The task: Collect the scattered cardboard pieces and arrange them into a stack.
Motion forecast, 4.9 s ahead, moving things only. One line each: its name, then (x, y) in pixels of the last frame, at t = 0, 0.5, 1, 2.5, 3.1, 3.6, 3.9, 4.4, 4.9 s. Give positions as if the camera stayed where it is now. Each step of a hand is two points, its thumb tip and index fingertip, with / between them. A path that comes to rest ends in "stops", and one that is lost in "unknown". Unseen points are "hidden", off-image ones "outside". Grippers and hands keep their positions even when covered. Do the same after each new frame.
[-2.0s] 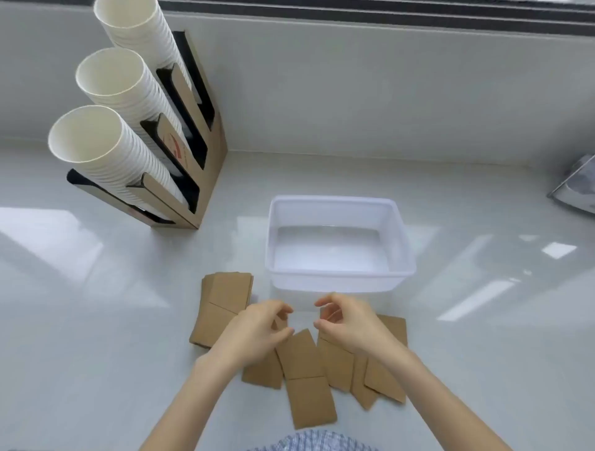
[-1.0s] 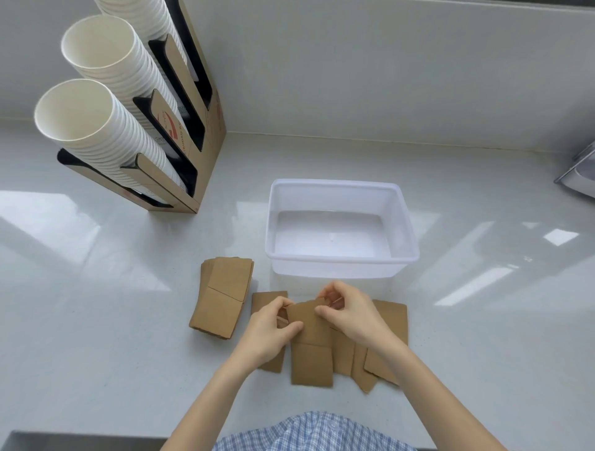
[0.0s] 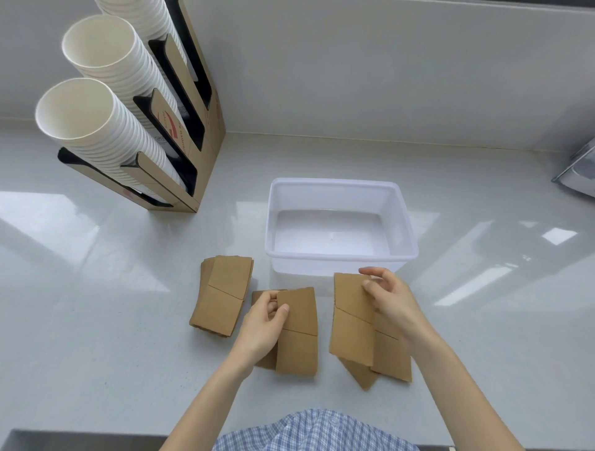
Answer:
brown cardboard sleeve: (353, 318) (309, 329) (304, 323) hidden hidden hidden hidden hidden hidden
brown cardboard sleeve: (392, 348) (392, 348) (390, 338) (312, 321) (311, 323) (313, 343) (295, 350) (200, 342) (198, 336)
brown cardboard sleeve: (362, 372) (362, 372) (362, 372) (371, 348) (381, 331) (328, 320) (311, 326) (234, 308) (231, 301)
brown cardboard sleeve: (265, 335) (265, 335) (265, 335) (265, 335) (265, 335) (265, 335) (265, 335) (265, 341) (283, 321)
left hand: (286, 301)/(290, 293) (301, 306)/(305, 295) (293, 305)/(293, 290) (291, 305)/(286, 289) (292, 305)/(285, 290) (300, 307)/(303, 295) (293, 302)/(293, 289) (224, 281)/(225, 268) (223, 278)/(223, 266)
right hand: (365, 281)/(355, 270) (321, 292)/(322, 285) (375, 316)/(400, 297) (375, 330)/(392, 308) (373, 294)/(369, 282) (311, 288)/(309, 275) (307, 281)/(302, 277) (266, 308)/(275, 279) (305, 287)/(298, 279)

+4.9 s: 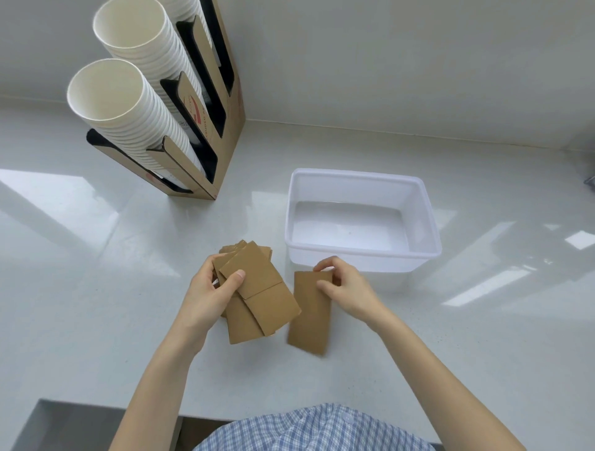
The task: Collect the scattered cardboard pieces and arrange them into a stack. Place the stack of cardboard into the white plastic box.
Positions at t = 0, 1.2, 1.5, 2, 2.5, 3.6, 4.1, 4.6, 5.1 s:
brown cardboard sleeve: (311, 312) (323, 281) (338, 286) (333, 309) (332, 309) (300, 277) (260, 272) (250, 274) hidden
stack of brown cardboard sleeves: (244, 256) (244, 256) (244, 256) (244, 256) (244, 256) (244, 256) (244, 256) (232, 287) (245, 284)
left hand: (244, 266)/(245, 254) (303, 266)/(296, 253) (313, 285)/(308, 273) (310, 311)/(308, 288) (305, 311)/(305, 283) (276, 258)/(278, 258) (245, 239)/(240, 228) (240, 265)/(222, 253) (242, 271)/(232, 275)
right hand: (324, 280)/(317, 271) (336, 308)/(334, 290) (357, 301)/(356, 285) (359, 316)/(359, 298) (356, 314)/(354, 295) (314, 300)/(314, 284) (264, 265)/(267, 265) (256, 268)/(266, 270) (255, 273)/(257, 273)

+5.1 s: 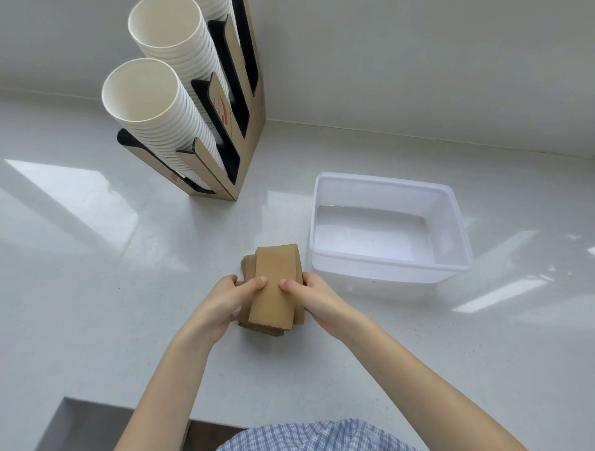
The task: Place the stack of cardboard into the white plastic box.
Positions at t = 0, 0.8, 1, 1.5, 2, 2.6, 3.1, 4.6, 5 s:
stack of brown cardboard sleeves: (271, 291) (274, 299) (271, 297) (287, 285) (347, 302) (363, 311) (360, 319) (369, 298) (357, 282)
left hand: (266, 277)/(253, 280) (266, 285)/(261, 280) (265, 281)/(272, 280) (282, 289)/(271, 269) (312, 319)/(306, 271) (343, 341)/(316, 268) (352, 346)/(318, 273) (349, 304)/(329, 262) (331, 279)/(322, 249)
right hand: (279, 280)/(279, 279) (279, 284)/(277, 272) (276, 283)/(287, 258) (292, 309)/(303, 272) (356, 324)/(364, 261) (370, 312)/(389, 269) (380, 306)/(375, 288) (369, 325)/(371, 285) (378, 293)/(375, 260)

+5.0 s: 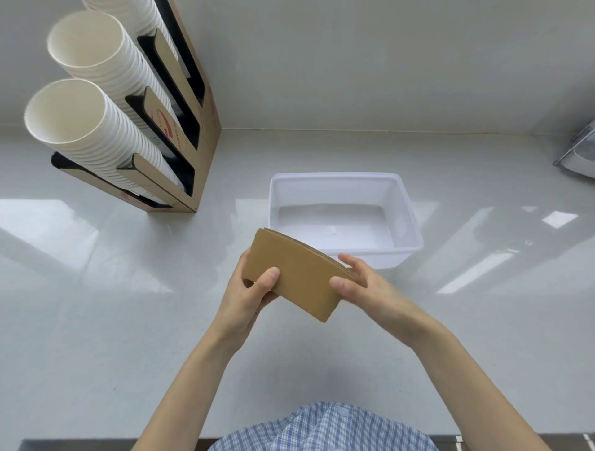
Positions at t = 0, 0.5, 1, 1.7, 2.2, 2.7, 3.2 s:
stack of brown cardboard sleeves: (298, 273) (302, 270) (312, 205) (295, 212) (289, 215) stops
left hand: (281, 275)/(277, 248) (285, 260)/(278, 228) (276, 191)/(275, 185) (270, 218)/(272, 210) (270, 217)/(272, 210) (270, 217)/(274, 210) (284, 195)/(267, 175)
right hand: (325, 281)/(330, 252) (299, 259)/(302, 231) (313, 199)/(303, 212) (295, 207)/(303, 215) (282, 204)/(287, 218) (278, 202)/(290, 214) (303, 207)/(320, 182)

